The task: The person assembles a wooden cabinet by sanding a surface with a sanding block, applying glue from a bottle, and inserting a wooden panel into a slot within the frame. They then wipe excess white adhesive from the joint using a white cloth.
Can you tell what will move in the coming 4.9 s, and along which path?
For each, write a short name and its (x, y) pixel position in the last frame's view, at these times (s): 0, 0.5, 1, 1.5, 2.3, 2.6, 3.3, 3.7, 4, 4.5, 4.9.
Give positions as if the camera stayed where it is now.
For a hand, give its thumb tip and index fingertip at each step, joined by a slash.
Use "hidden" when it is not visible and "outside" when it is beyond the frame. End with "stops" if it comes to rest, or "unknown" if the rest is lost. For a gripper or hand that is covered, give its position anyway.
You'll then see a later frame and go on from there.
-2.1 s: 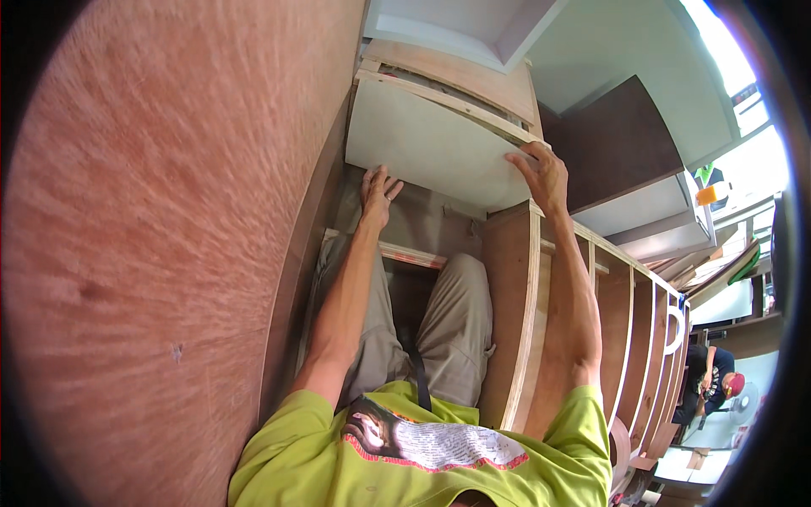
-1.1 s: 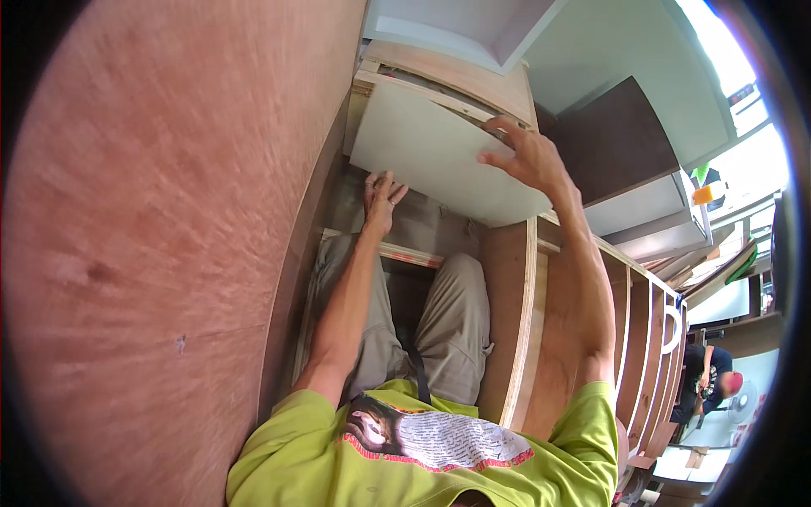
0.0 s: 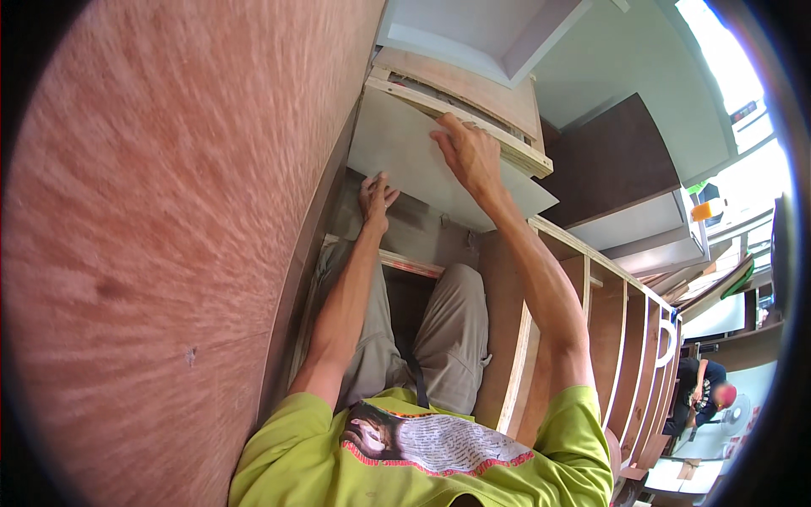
right hand: (439, 134)/(446, 127) (437, 130)/(443, 122) (437, 127)/(444, 119) (435, 129)/(443, 119) (438, 126)/(445, 115) (437, 126)/(444, 115) (436, 124)/(444, 114) (435, 124)/(443, 113) (433, 124)/(445, 114) (438, 123)/(458, 110) (498, 158)/(517, 151)

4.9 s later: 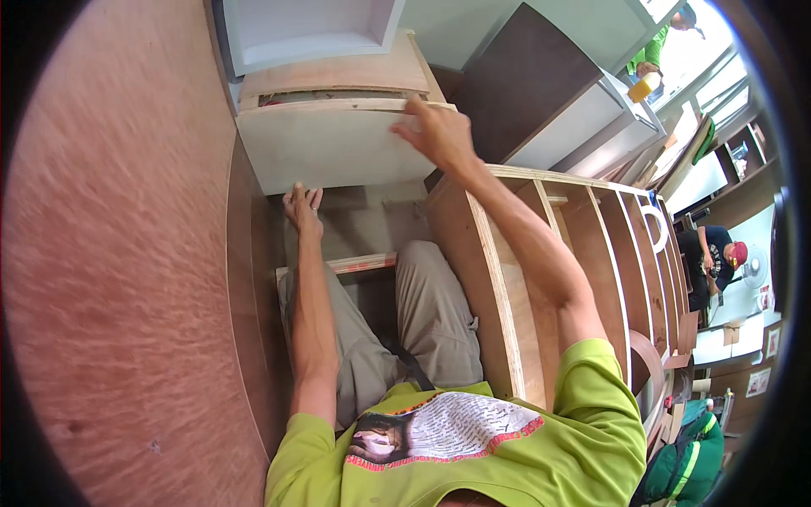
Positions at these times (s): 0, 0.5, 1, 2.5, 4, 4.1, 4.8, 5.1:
pale grey laminate sheet: (345, 150) (345, 143) (343, 146) (388, 134) (383, 157) (380, 147) stops
left hand: (300, 182)/(298, 188) (301, 182)/(298, 186) (300, 181)/(298, 187) (355, 161)/(347, 161) (343, 93)/(331, 70) (339, 86)/(330, 64) (370, 93)/(354, 67) (377, 105)/(360, 79)
right hand: (397, 127)/(414, 111) (425, 122)/(442, 110) (423, 118)/(444, 105) (377, 171)/(398, 162) (389, 204)/(398, 196) (394, 214)/(405, 207) (728, 286)/(727, 281) (676, 490)/(677, 488)

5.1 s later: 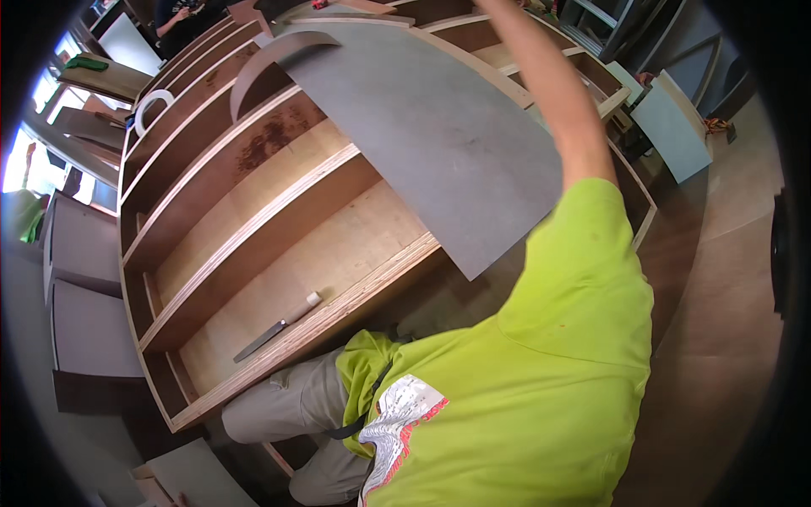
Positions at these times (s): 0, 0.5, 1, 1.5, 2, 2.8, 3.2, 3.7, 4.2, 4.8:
pale grey laminate sheet: (203, 479) (215, 500) (213, 493) (209, 494) (215, 502) (208, 497) (205, 506) stops
white cloth: hidden hidden hidden (545, 83) outside (220, 441) (230, 449) (287, 501) (260, 504) outside
left hand: (186, 490)/(181, 500) (187, 492)/(184, 501) (189, 491)/(186, 506) (185, 495)/(183, 505) (187, 502)/(184, 503) (189, 500)/(183, 502) (204, 493)/(198, 483) outside outside outside
right hand: outside (533, 112)/(532, 109) (495, 93)/(497, 92) (538, 71)/(538, 73) outside (175, 455)/(182, 454) (180, 467)/(185, 476) (181, 429)/(176, 430) (190, 421)/(189, 423) (191, 424)/(189, 425)

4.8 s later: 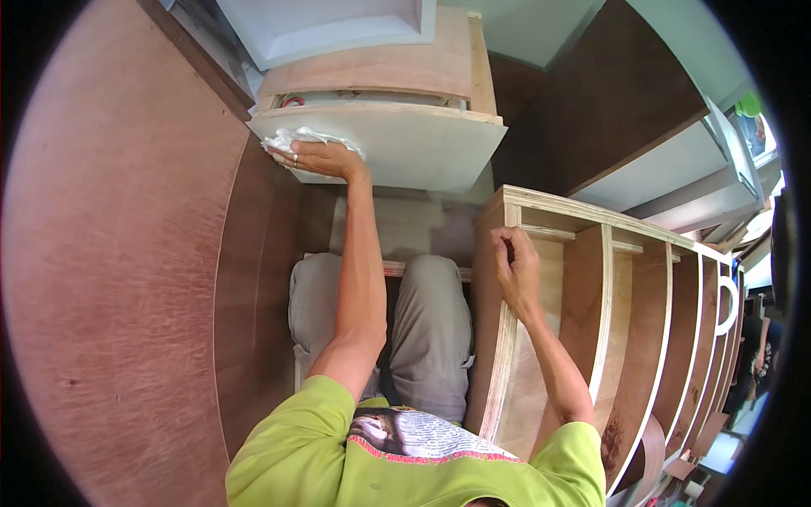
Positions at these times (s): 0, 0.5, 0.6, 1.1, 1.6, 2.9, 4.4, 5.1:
white cloth: (310, 142) (336, 169) (327, 173) (316, 142) (371, 162) (424, 168) (448, 195) (365, 220)
left hand: (291, 146)/(273, 146) (304, 174)/(295, 176) (306, 176)/(300, 176) (290, 143)/(279, 145) (346, 162)/(336, 160) (460, 168)/(448, 168) (466, 201)/(466, 201) (350, 194)/(361, 183)
right hand: (500, 239)/(499, 233) (499, 247)/(496, 241) (497, 246)/(494, 240) (497, 246)/(495, 240) (498, 251)/(493, 243) (496, 256)/(490, 243) (488, 264)/(486, 248) (486, 222)/(485, 196)

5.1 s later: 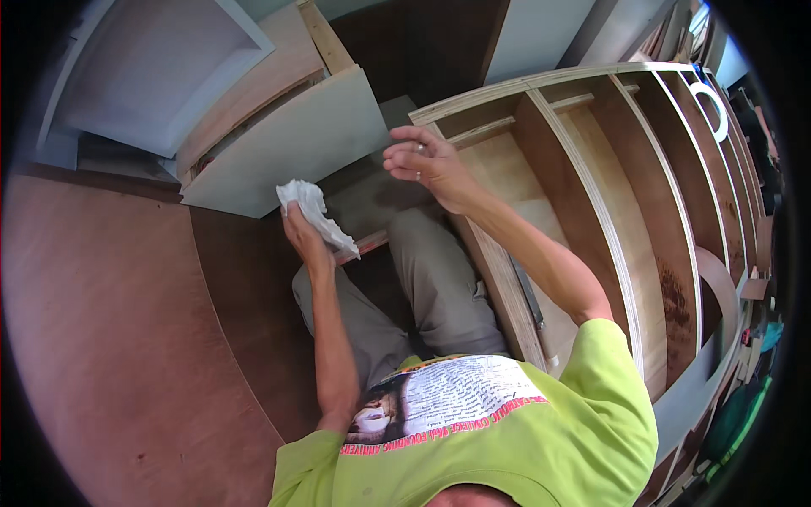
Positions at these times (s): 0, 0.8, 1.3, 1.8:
white cloth: (316, 217) (329, 201) (335, 134) (350, 120)
left hand: (289, 204)/(296, 190) (291, 181)/(296, 171) (207, 132)/(207, 126) (189, 135)/(188, 130)
right hand: (399, 154)/(392, 135) (328, 187)/(336, 179) (331, 119)/(346, 114) (349, 103)/(364, 97)

